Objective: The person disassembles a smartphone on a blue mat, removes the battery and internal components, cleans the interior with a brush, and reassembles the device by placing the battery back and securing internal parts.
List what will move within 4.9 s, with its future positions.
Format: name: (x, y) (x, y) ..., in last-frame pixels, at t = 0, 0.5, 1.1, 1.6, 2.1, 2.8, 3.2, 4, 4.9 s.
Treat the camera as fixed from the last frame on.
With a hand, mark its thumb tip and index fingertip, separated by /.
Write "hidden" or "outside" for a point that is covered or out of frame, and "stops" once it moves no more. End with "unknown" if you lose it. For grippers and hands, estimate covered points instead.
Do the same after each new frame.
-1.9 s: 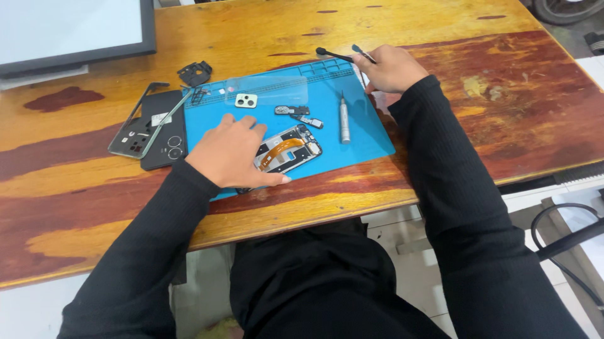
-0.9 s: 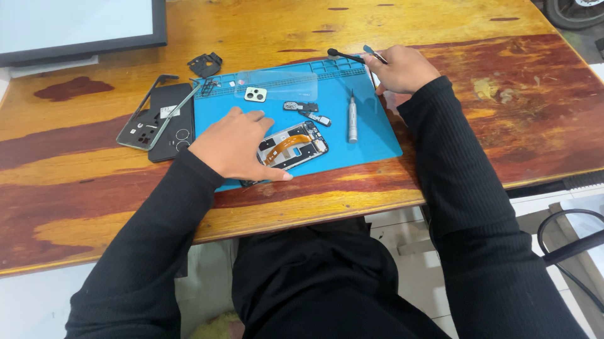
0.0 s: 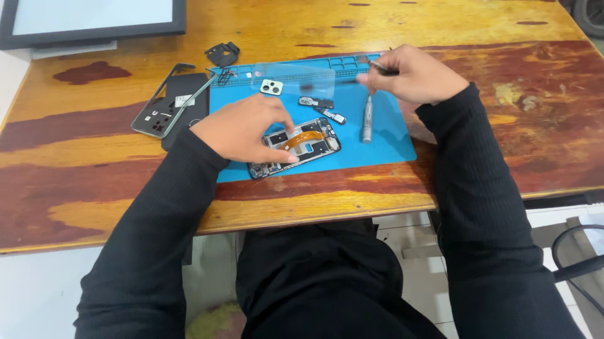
black cleaning brush: (347, 82) (361, 94) (358, 99) (343, 129) (325, 140) (339, 129) (307, 139) (306, 130) (300, 130)
thin metal pry tool: (378, 66) (387, 71) (385, 84) (372, 98) (351, 108) (364, 99) (333, 115) (333, 109) (327, 108)
left hand: (291, 162)/(287, 133) (291, 139)/(295, 120) (284, 149)/(291, 132) (274, 163)/(270, 143) (275, 166)/(278, 147) (288, 138)/(282, 128) (290, 131)/(284, 124) (273, 179)/(271, 131) (271, 180)/(269, 133)
right hand: (363, 81)/(386, 96) (368, 87)/(389, 96) (373, 96)/(387, 92) (354, 117)/(369, 129) (336, 131)/(358, 140) (349, 122)/(377, 125) (320, 131)/(348, 133) (317, 123)/(327, 116) (317, 125)/(343, 127)

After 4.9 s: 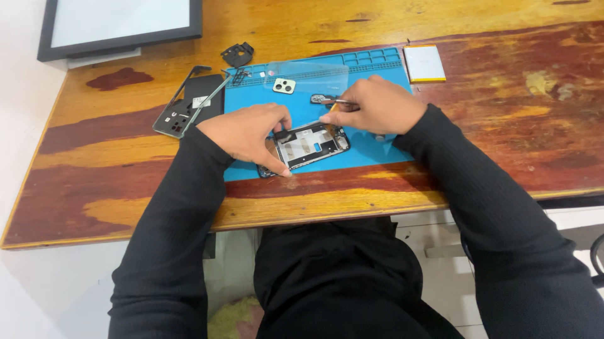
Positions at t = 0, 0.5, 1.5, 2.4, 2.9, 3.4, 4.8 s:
black cleaning brush: (313, 126) (338, 118) (329, 121) (377, 86) (354, 90) stops
thin metal pry tool: (342, 103) (366, 86) (360, 93) (406, 64) (321, 137) (306, 156) (311, 152)
left hand: (286, 177)/(284, 130) (284, 177)/(282, 134) (283, 182)/(284, 132) (291, 143)/(292, 136) (279, 145)/(272, 117) (280, 149)/(271, 113) (285, 141)/(274, 109)
right hand: (332, 120)/(359, 122) (348, 115)/(380, 111) (343, 117)/(373, 118) (393, 77)/(406, 71) (310, 153)/(304, 138) (295, 164)/(278, 149) (303, 161)/(295, 147)

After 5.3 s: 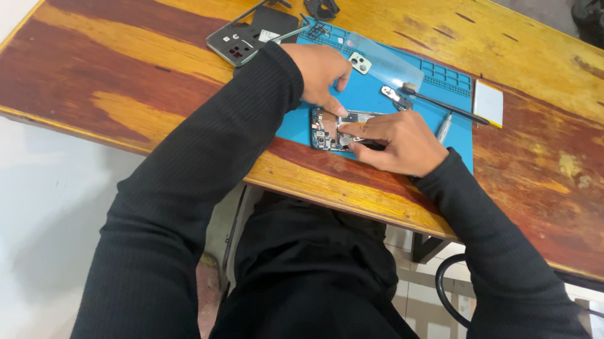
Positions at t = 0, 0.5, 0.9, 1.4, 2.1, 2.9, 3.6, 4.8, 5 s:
thin metal pry tool: (364, 142) (358, 147) (351, 151) (395, 128) (410, 127) (450, 93) (415, 107) (395, 133) (391, 133)
opened smartphone with orange flex cable: (355, 129) (355, 129) (355, 129) (355, 129) (355, 129) (352, 131) (351, 133) (337, 132) (337, 132)
small black and silver cover plate: (401, 106) (401, 106) (401, 106) (401, 106) (401, 106) (401, 106) (407, 115) (387, 137) (383, 135)
left hand: (340, 117)/(335, 86) (339, 117)/(333, 85) (335, 119)/(331, 87) (331, 125)/(325, 90) (350, 135)/(323, 92) (341, 129)/(324, 88) (321, 148)/(343, 108) (335, 78)/(355, 80) (334, 92)/(354, 91)
right hand: (355, 148)/(346, 130) (349, 156)/(343, 133) (343, 157)/(342, 134) (386, 138)/(381, 126) (412, 134)/(395, 123) (439, 103)/(436, 93) (410, 126)/(418, 119) (384, 145)/(374, 116) (381, 144)/(375, 115)

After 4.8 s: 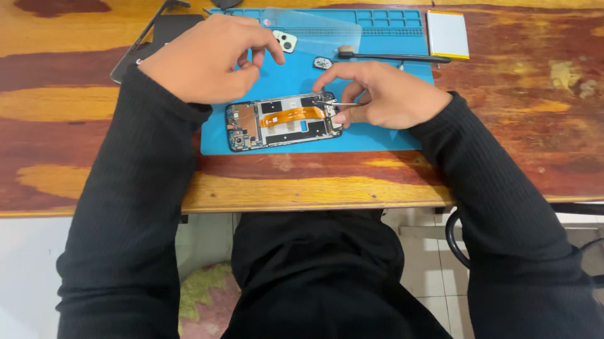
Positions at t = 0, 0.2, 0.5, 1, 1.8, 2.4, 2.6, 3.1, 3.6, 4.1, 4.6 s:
thin metal pry tool: (343, 104) (340, 104) (341, 101) (342, 84) (339, 97) (369, 74) (370, 74) (365, 76) (365, 76) (363, 73) (356, 70)
opened smartphone with orange flex cable: (284, 121) (284, 121) (284, 121) (284, 121) (284, 119) (295, 120) (296, 117) (290, 115) stops
left hand: (250, 66)/(276, 60) (258, 81)/(282, 71) (268, 90)/(292, 77) (275, 92)/(297, 86) (309, 137)/(319, 101) (326, 155)/(334, 117) (328, 158)/(334, 118) (329, 155)/(336, 121) (336, 154)/(341, 120) (330, 152)/(337, 124) (266, 71)/(269, 64)
right hand: (334, 121)/(314, 92) (333, 120)/(317, 89) (334, 122)/(315, 89) (335, 106)/(326, 87) (331, 113)/(314, 90) (372, 89)/(363, 75) (371, 88)/(367, 71) (368, 88)/(366, 75) (367, 86)/(366, 74) (368, 80)/(365, 70) (353, 81)/(354, 66)

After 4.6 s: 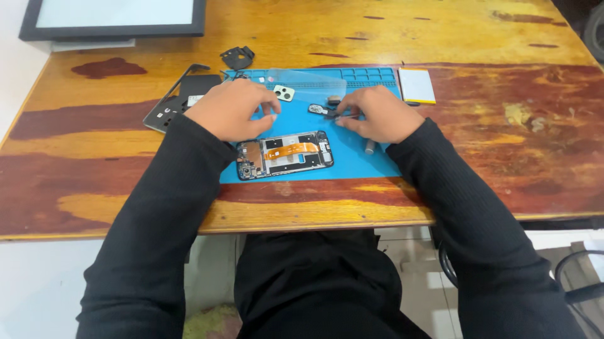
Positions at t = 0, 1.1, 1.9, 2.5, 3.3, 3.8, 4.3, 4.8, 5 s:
thin metal pry tool: (343, 116) (331, 95) (353, 78) (383, 66) (344, 120) (337, 140) (331, 138) (348, 135) (352, 127)
opened smartphone with orange flex cable: (285, 155) (285, 155) (285, 155) (285, 155) (283, 152) (284, 149) (289, 154) (300, 150) (302, 148)
black and silver speaker module: (324, 111) (313, 110) (331, 93) (361, 79) stops
left hand: (269, 119)/(272, 113) (310, 117)/(308, 107) (286, 119)/(282, 108) (279, 115)/(277, 104) (276, 187)/(262, 151) (278, 180)/(263, 145) (273, 182)/(266, 154) (244, 89)/(240, 68) (216, 67)/(192, 47)
right hand: (340, 124)/(341, 113) (326, 109)/(328, 109) (344, 90)/(349, 87) (377, 77)/(381, 73) (340, 131)/(331, 128) (333, 162)/(328, 143) (334, 169)/(326, 139) (341, 166)/(328, 129) (339, 156)/(335, 119)

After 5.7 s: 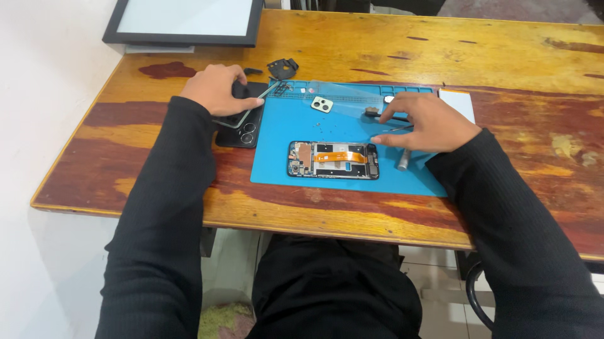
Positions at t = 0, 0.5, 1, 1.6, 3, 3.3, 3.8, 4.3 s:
thin metal pry tool: (394, 131) (399, 130) (388, 137) (370, 144) hidden (385, 197) (389, 198) (392, 200)
green phone frame with black back cover: (239, 98) (241, 99) (274, 99) (297, 113) (295, 127) (295, 131) (293, 129) (291, 128)
left hand: (260, 107)/(240, 84) (255, 102)/(247, 100) (276, 111)/(273, 105) (300, 119)/(295, 114) (309, 152)/(311, 124) (306, 156)/(309, 126) (304, 156)/(306, 128) (342, 198)/(345, 176)
right hand: (378, 145)/(389, 123) (381, 143)/(391, 120) (365, 142)/(366, 110) (346, 148)/(349, 109) (371, 176)/(373, 168) (377, 190)/(375, 179) (385, 196)/(373, 181) (377, 189)/(385, 182)

